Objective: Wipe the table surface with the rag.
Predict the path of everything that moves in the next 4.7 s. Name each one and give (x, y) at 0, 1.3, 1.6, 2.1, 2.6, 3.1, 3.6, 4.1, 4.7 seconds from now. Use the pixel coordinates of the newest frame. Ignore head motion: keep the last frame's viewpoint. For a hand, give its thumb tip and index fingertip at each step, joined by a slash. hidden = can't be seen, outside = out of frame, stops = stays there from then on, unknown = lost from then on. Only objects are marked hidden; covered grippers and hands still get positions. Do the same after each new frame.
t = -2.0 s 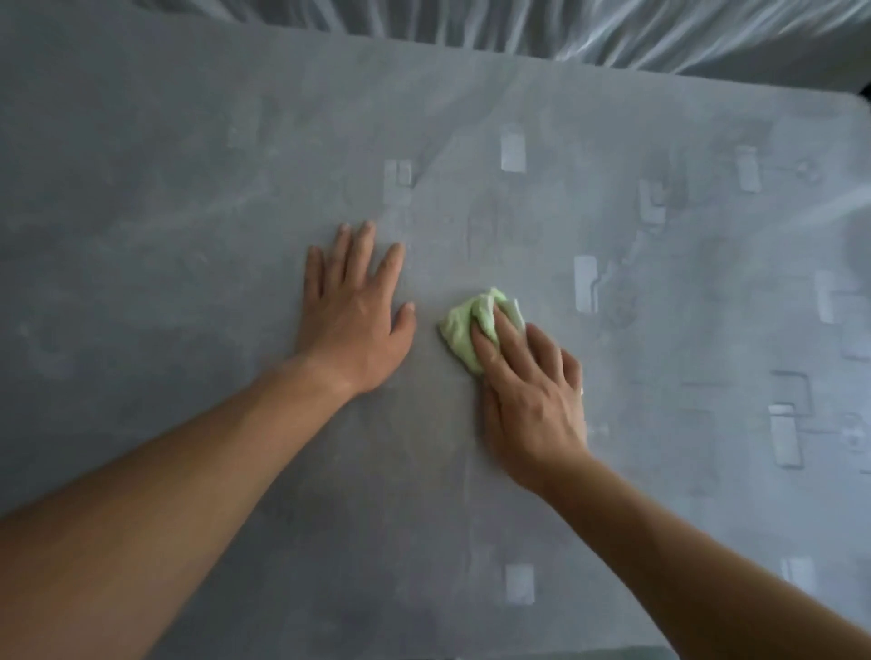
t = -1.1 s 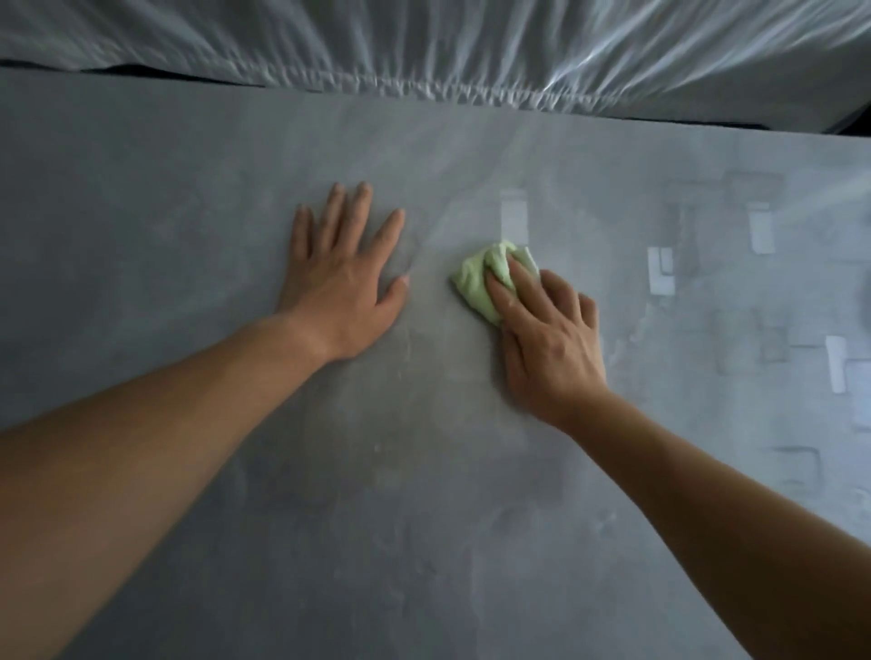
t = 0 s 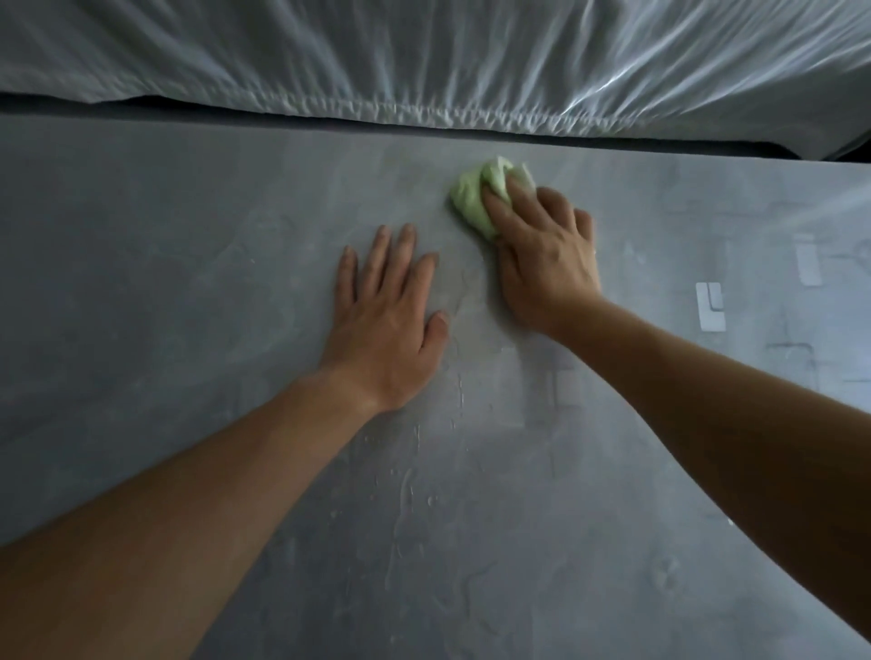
light green rag: (486, 192) (502, 217) (459, 295) (499, 293) (476, 387) (453, 461) (448, 481) (455, 506) (440, 627)
left hand: (439, 309)/(428, 251) (388, 345)/(381, 275) (382, 350)/(381, 283) (366, 434)/(365, 364) (376, 486)/(370, 411) (376, 473)/(371, 406) (371, 482)/(358, 409) (349, 578)/(353, 491) (354, 656)/(361, 561)
right hand: (503, 242)/(487, 189) (506, 272)/(497, 217) (482, 350)/(463, 295) (507, 345)/(498, 286) (484, 449)/(469, 382) (472, 525)/(451, 461) (472, 548)/(455, 476) (466, 569)/(457, 499) outside/(446, 627)

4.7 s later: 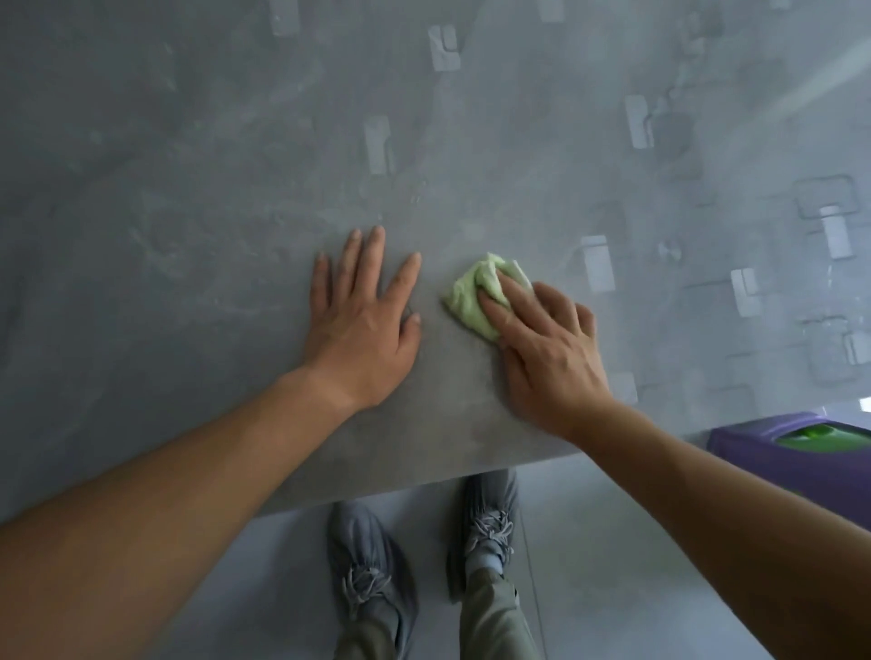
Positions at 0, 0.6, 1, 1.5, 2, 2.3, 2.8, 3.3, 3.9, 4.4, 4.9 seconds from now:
light green rag: (480, 290) (549, 287) (540, 329) (478, 332) (461, 321) (491, 361) (515, 315) (440, 323) (396, 270) (442, 142) (485, 0)
left hand: (414, 312)/(408, 251) (416, 376)/(412, 316) (417, 387)/(408, 327) (381, 380)/(382, 323) (398, 348)/(383, 314) (480, 302)/(454, 274) (495, 293)/(491, 289) (369, 300)/(352, 250) (320, 257)/(310, 215) (332, 185)/(322, 135) (340, 87)/(319, 47)
right hand: (505, 342)/(486, 294) (557, 339)/(552, 281) (545, 385)/(535, 327) (485, 394)/(476, 331) (468, 378)/(458, 322) (500, 366)/(535, 328) (522, 337)/(554, 331) (438, 363)/(418, 314) (414, 303)/(386, 258) (444, 177)/(429, 131) (479, 34)/outside

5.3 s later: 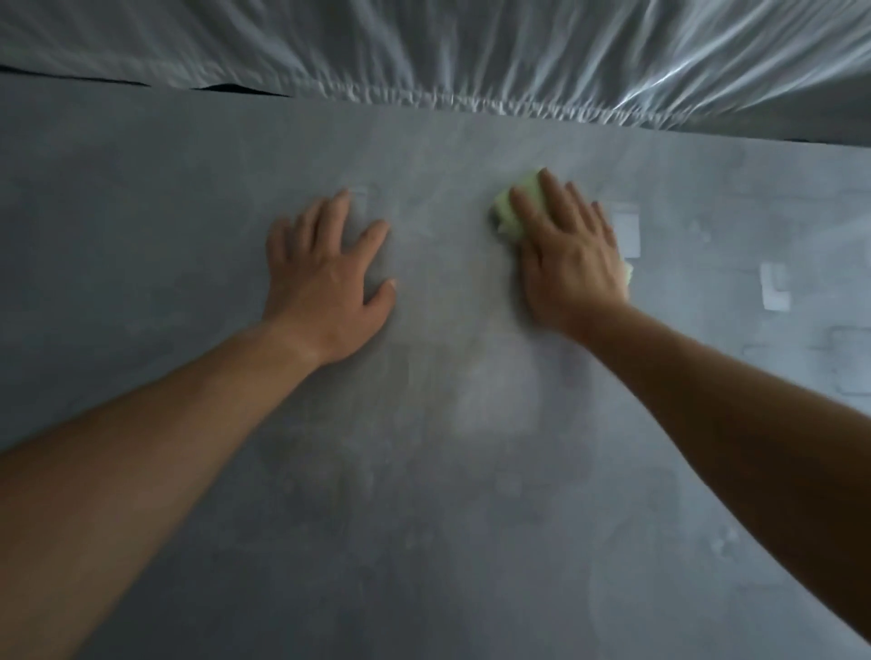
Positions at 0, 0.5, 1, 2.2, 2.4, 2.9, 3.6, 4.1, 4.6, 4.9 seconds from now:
light green rag: (524, 207) (522, 129) (410, 165) (383, 302) (456, 244) (440, 307) (391, 444) (431, 483) (372, 583) (309, 624)
left hand: (387, 282)/(377, 227) (388, 276)/(375, 211) (366, 264)/(365, 215) (321, 323)/(309, 259) (321, 324)/(309, 257) (295, 400)/(292, 335) (271, 506)/(257, 435) (252, 519)/(251, 444) (185, 591)/(188, 510) (174, 617)/(190, 545)
right hand: (525, 242)/(518, 191) (511, 157)/(519, 106) (417, 197)/(404, 152) (393, 345)/(374, 293) (454, 283)/(451, 233) (425, 343)/(434, 290) (403, 492)/(387, 432) (426, 530)/(428, 467) (354, 630)/(369, 556) outside/(308, 604)

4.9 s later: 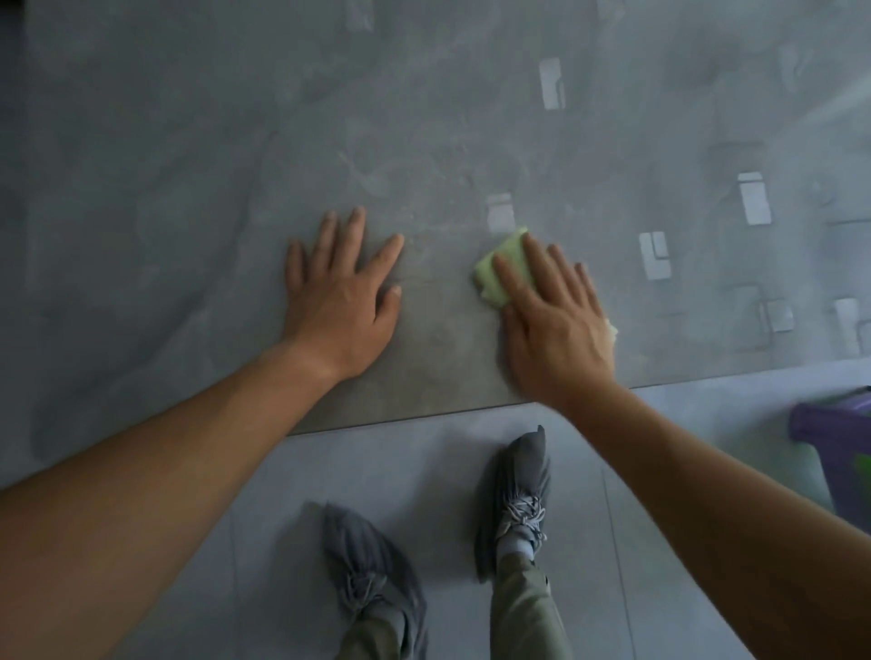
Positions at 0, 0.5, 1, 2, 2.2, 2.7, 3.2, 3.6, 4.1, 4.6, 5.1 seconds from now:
light green rag: (508, 268) (487, 228) (484, 168) (444, 116) outside outside outside outside outside outside outside
left hand: (394, 286)/(392, 234) (382, 273)/(388, 229) (347, 251)/(352, 210) (381, 87)/(363, 42) (377, 58)/(358, 15) (381, 9)/outside (381, 9)/outside (380, 6)/outside (356, 8)/outside (338, 29)/outside (319, 79)/(294, 39)
right hand: (510, 308)/(501, 259) (484, 265)/(482, 214) (473, 203)/(476, 153) (463, 154)/(437, 108) (487, 32)/outside (455, 5)/outside outside outside outside outside (381, 33)/outside

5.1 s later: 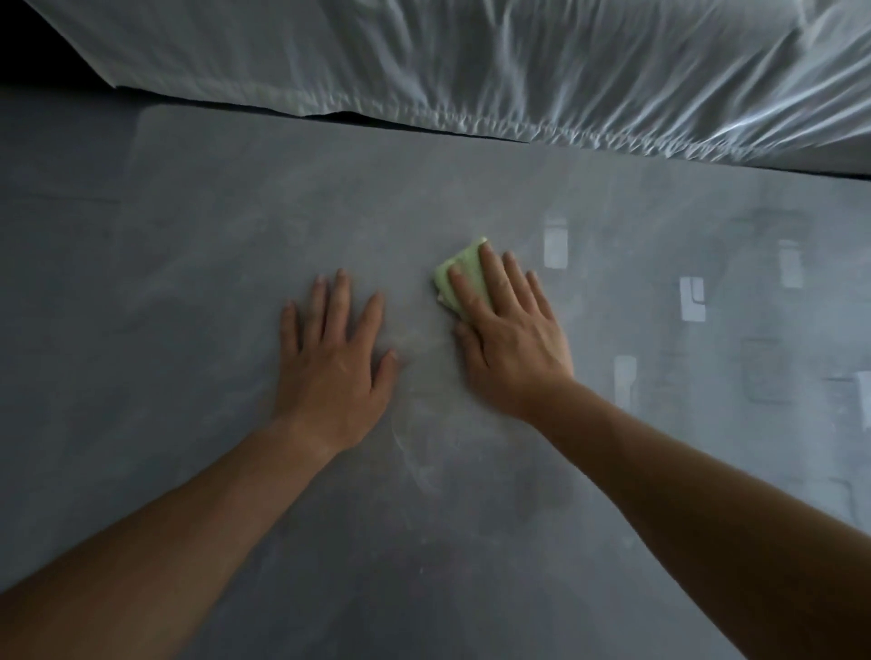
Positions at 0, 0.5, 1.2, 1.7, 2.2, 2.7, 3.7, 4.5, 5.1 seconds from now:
light green rag: (464, 276) (432, 382) (508, 391) (461, 454) (456, 603) outside (353, 521) (348, 422) (433, 245)
left hand: (389, 354)/(370, 299) (363, 395)/(352, 338) (341, 527)/(345, 458) (337, 531)/(341, 454) (309, 647)/(311, 555) (289, 616)/(306, 549) (224, 582)/(240, 522) (259, 428)/(261, 366) (287, 304)/(280, 247)
right hand: (460, 321)/(457, 267) (445, 426)/(423, 373) (494, 427)/(501, 373) (448, 493)/(453, 433) (442, 653)/(446, 581) outside/(343, 656) (341, 568)/(352, 500) (350, 472)/(346, 414) (420, 284)/(426, 231)

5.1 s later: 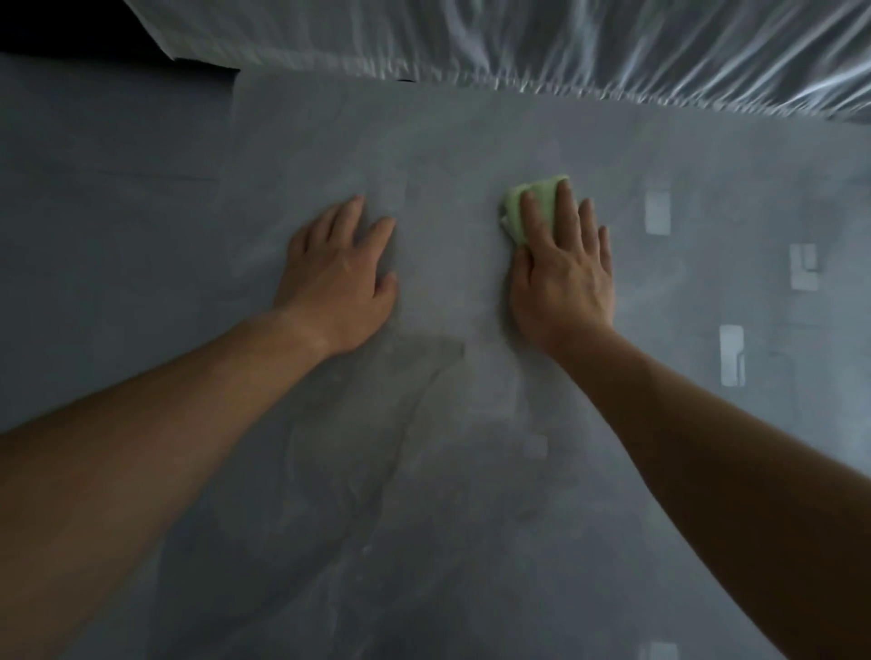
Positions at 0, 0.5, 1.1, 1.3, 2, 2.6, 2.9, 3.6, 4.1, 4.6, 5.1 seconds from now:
light green rag: (536, 210) (534, 153) (478, 127) (449, 110) (414, 94) (392, 200) (391, 251) (424, 294) (417, 397) (363, 471) (438, 505)
left hand: (390, 270)/(381, 212) (406, 237)/(397, 172) (404, 230)/(398, 167) (398, 228)/(393, 170) (353, 241)/(340, 189) (332, 298)/(319, 248) (326, 312)/(319, 262) (304, 413)/(296, 362) (295, 470)/(293, 411) (277, 534)/(283, 473) (276, 550)/(287, 485)
right hand: (522, 250)/(528, 196) (517, 192)/(524, 138) (482, 163)/(475, 114) (445, 150)/(442, 97) (411, 131)/(408, 80) (410, 236)/(392, 192) (401, 295)/(387, 242) (416, 340)/(415, 283) (410, 448)/(407, 389) (370, 519)/(358, 461) (430, 551)/(435, 486)

